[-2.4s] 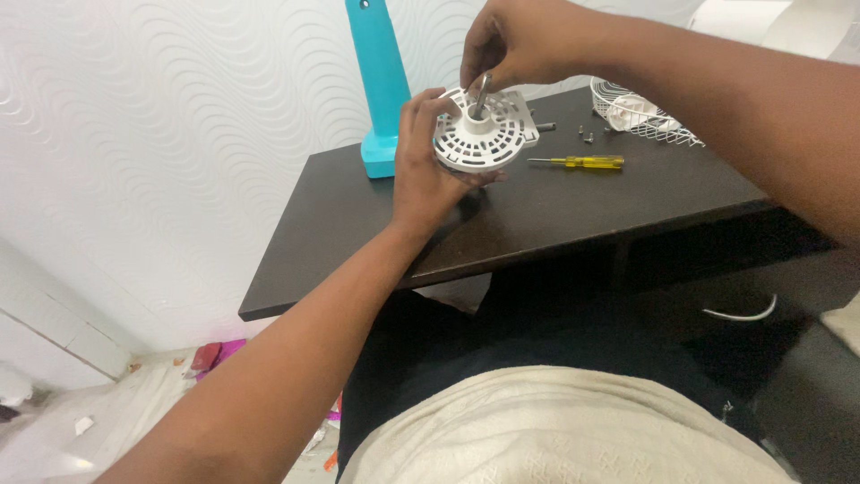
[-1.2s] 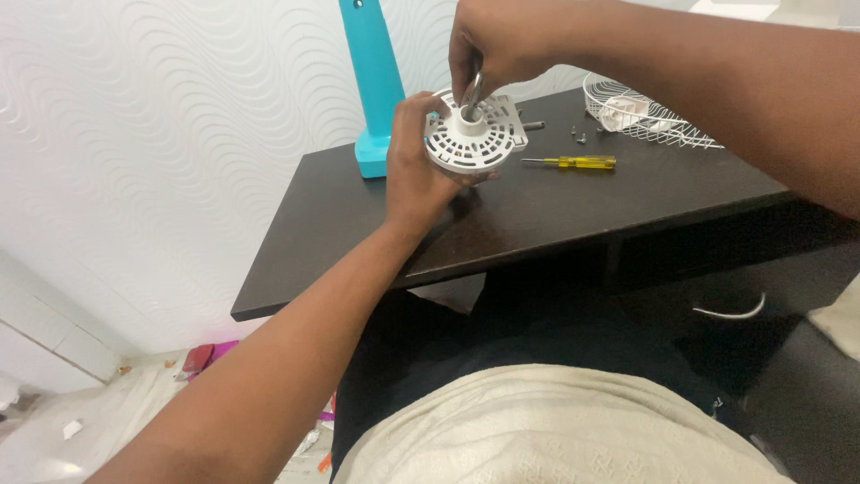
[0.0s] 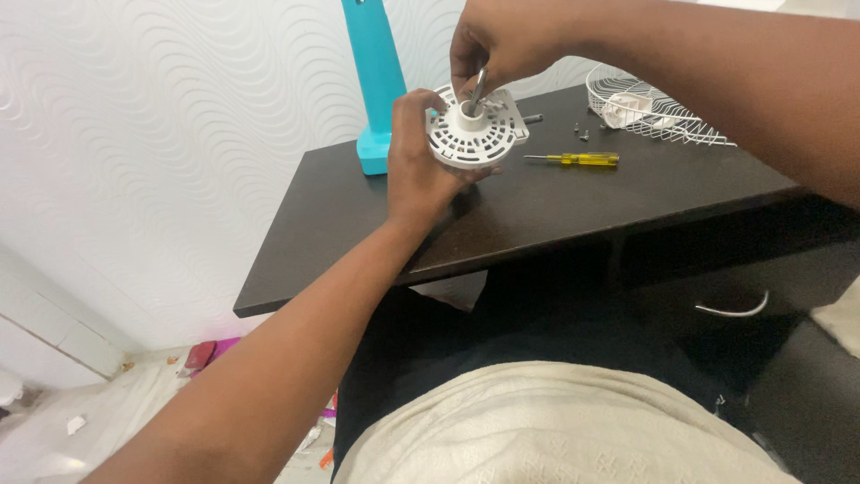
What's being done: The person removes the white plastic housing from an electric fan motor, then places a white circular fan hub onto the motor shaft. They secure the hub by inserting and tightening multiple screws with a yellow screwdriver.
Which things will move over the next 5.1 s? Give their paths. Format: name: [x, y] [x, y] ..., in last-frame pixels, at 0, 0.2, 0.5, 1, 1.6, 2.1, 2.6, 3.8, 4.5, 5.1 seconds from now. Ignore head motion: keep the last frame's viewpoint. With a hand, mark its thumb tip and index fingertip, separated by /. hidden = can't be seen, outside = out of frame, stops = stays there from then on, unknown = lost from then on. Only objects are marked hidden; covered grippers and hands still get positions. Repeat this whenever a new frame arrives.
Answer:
fan motor with white circular hub: [473, 130] [472, 129] [472, 131] [471, 131] [465, 131] [452, 124] [459, 131] [476, 133] stops
left hand: [501, 169]/[441, 105] [503, 168]/[438, 102] [500, 169]/[438, 105] [496, 170]/[435, 103] [495, 161]/[430, 108] [487, 155]/[422, 108] [504, 166]/[419, 78] [514, 176]/[452, 95] [514, 177]/[451, 97] [518, 182]/[419, 67]
right hand: [480, 97]/[473, 80] [482, 95]/[473, 78] [471, 95]/[470, 84] [476, 107]/[472, 87] [482, 97]/[476, 82] [502, 64]/[494, 67] [463, 133]/[477, 96] [480, 135]/[487, 96] stops

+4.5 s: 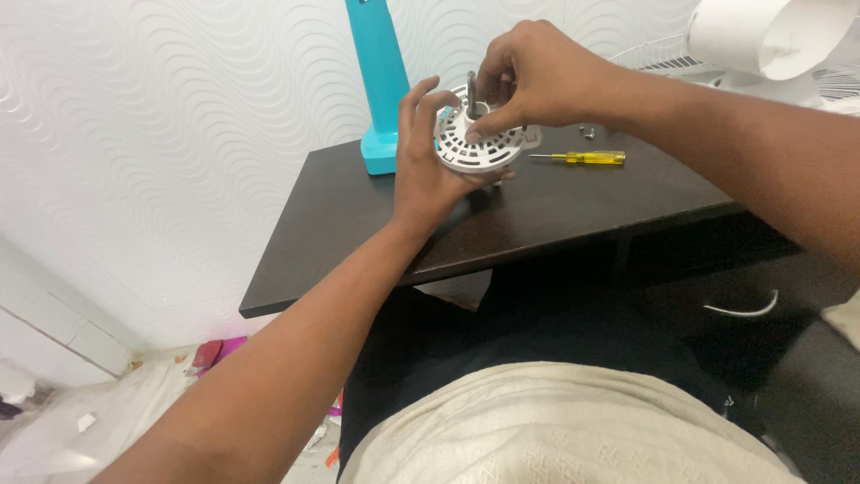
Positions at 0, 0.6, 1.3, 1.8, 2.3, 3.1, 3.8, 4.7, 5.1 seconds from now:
small metal screw: hidden hidden hidden hidden hidden [513, 67] [486, 136] hidden hidden
left hand: [518, 176]/[455, 97] [522, 181]/[423, 67] [523, 177]/[458, 87] [520, 176]/[459, 97] [518, 174]/[463, 99] [510, 167]/[454, 104] [506, 165]/[455, 105] [510, 165]/[458, 112] [504, 162]/[450, 111]
right hand: [481, 138]/[491, 100] [483, 136]/[492, 95] [484, 140]/[496, 96] [488, 137]/[496, 98] [482, 137]/[493, 97] [522, 70]/[504, 57] [499, 141]/[498, 125] [486, 147]/[488, 129] [487, 145]/[483, 130]

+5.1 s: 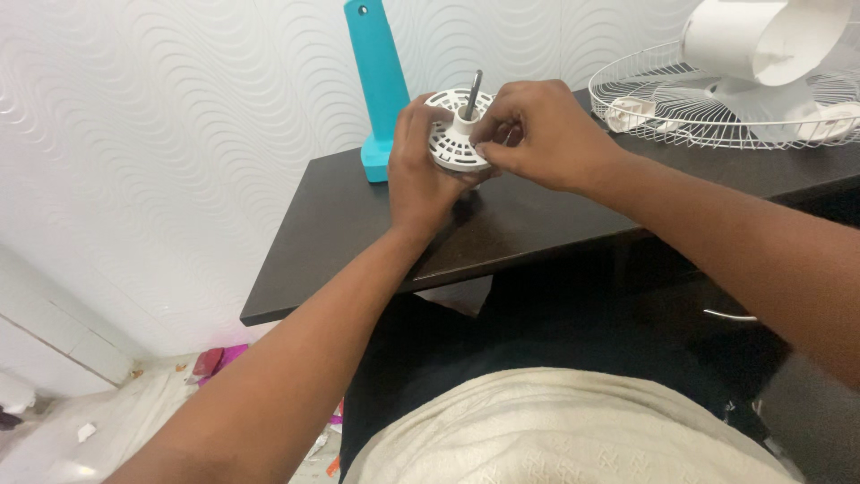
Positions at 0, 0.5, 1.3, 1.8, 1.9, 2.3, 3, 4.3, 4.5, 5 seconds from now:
yellow screwdriver: hidden [580, 162] [511, 50] [495, 71] [493, 77] [479, 79] [477, 87] [494, 96] stops
left hand: [500, 167]/[445, 118] [491, 161]/[429, 118] [483, 165]/[425, 120] [485, 164]/[425, 119] [484, 164]/[426, 119] [485, 164]/[425, 122] [486, 166]/[425, 121] [484, 174]/[435, 123] stops
right hand: [482, 151]/[478, 135] [578, 168]/[576, 153] [512, 28]/[521, 27] [497, 62]/[501, 45] [496, 69]/[498, 51] [480, 75]/[484, 59] [471, 86]/[482, 66] [495, 119]/[504, 82] [497, 118]/[517, 84] [500, 127]/[486, 86]

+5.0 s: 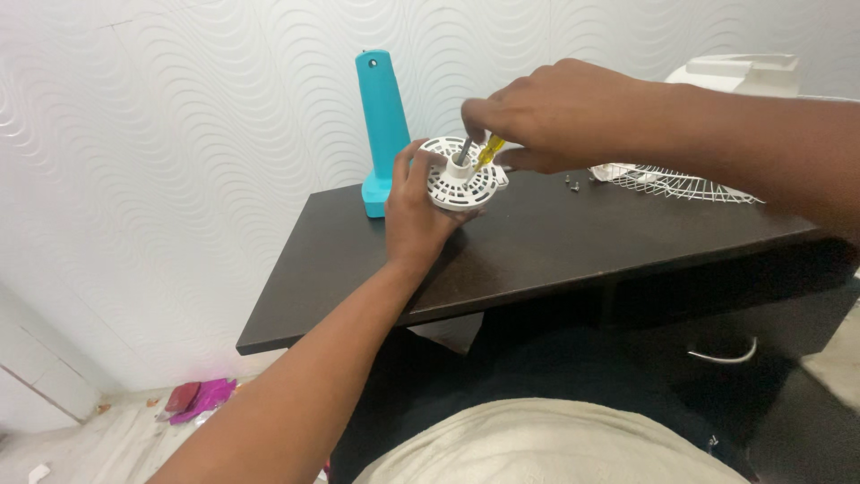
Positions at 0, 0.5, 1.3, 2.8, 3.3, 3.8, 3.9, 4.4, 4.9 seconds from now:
yellow screwdriver: [493, 145] [487, 151] hidden [469, 141] [466, 140] [464, 149] [465, 151] [468, 146] [461, 148]
small metal screw: [466, 186] hidden hidden hidden [449, 179] [453, 180] [453, 181] [457, 182] hidden
left hand: [485, 209]/[440, 162] [485, 208]/[439, 164] [480, 209]/[437, 164] [478, 201]/[425, 158] [478, 197]/[421, 160] [479, 205]/[416, 120] stops
right hand: [500, 171]/[487, 134] [489, 163]/[514, 140] [484, 162]/[517, 143] [479, 155]/[477, 141] [477, 151]/[466, 136] [476, 159]/[478, 151] [472, 162]/[479, 151] [486, 159]/[463, 147] [449, 160]/[473, 144]

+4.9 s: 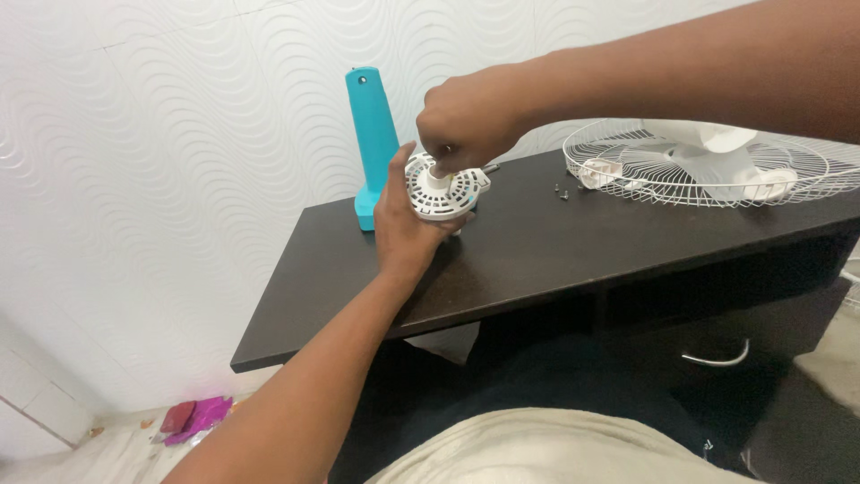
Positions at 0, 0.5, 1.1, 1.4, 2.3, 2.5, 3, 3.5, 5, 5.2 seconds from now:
fan motor with white circular hub: [442, 187] [443, 188] [445, 189] [440, 185] [441, 184] [438, 188] [442, 193] [448, 194] [455, 215] [460, 211]
yellow screwdriver: [453, 164] [460, 162] [475, 153] [543, 191] [558, 233] stops
left hand: [474, 217]/[413, 142] [478, 217]/[413, 142] [477, 220]/[416, 143] [477, 212]/[404, 143] [480, 212]/[403, 144] [476, 218]/[397, 144] [468, 221]/[401, 142] [468, 222]/[411, 144] [475, 262]/[441, 161] [473, 256]/[447, 156]
right hand: [441, 177]/[464, 160] [469, 168]/[465, 159] [474, 177]/[488, 169] [543, 193]/[539, 194] [586, 202]/[573, 192] [580, 198]/[574, 193] [562, 176]/[555, 171] [500, 150]/[498, 137] [464, 179]/[467, 173] [472, 170]/[478, 168]

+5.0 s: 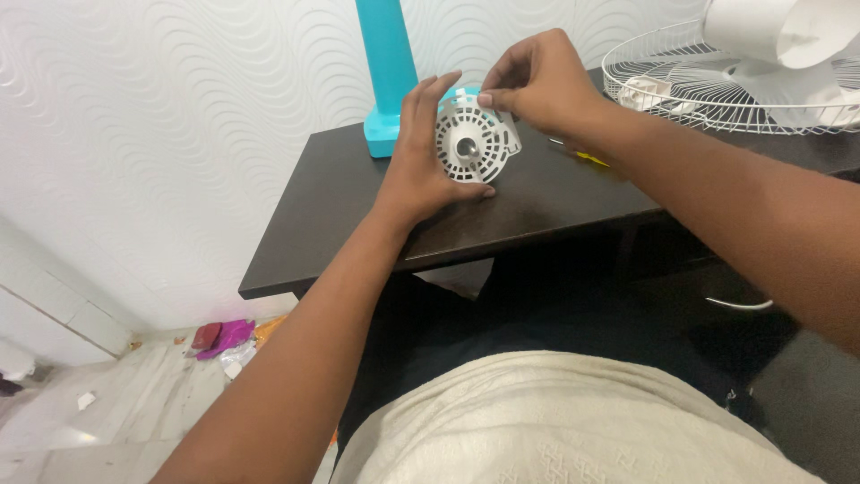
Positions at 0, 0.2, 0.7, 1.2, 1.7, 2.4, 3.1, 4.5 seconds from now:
fan motor with white circular hub: [470, 142] [476, 138] [467, 116] [458, 109] [462, 116] [472, 120] stops
small metal screw: hidden hidden hidden hidden hidden hidden [479, 64] [464, 99]
left hand: [491, 197]/[456, 76] [490, 190]/[462, 69] [498, 155]/[407, 46] [483, 138]/[393, 65] [500, 166]/[417, 69] [486, 169]/[439, 79] [485, 174]/[431, 70] [486, 168]/[435, 69]
right hand: [481, 101]/[485, 93] [491, 90]/[497, 88] [487, 68]/[495, 62] [473, 63]/[484, 58] [476, 64]/[486, 57] [483, 64]/[497, 59] [488, 73]/[482, 57] [478, 95]/[472, 81]

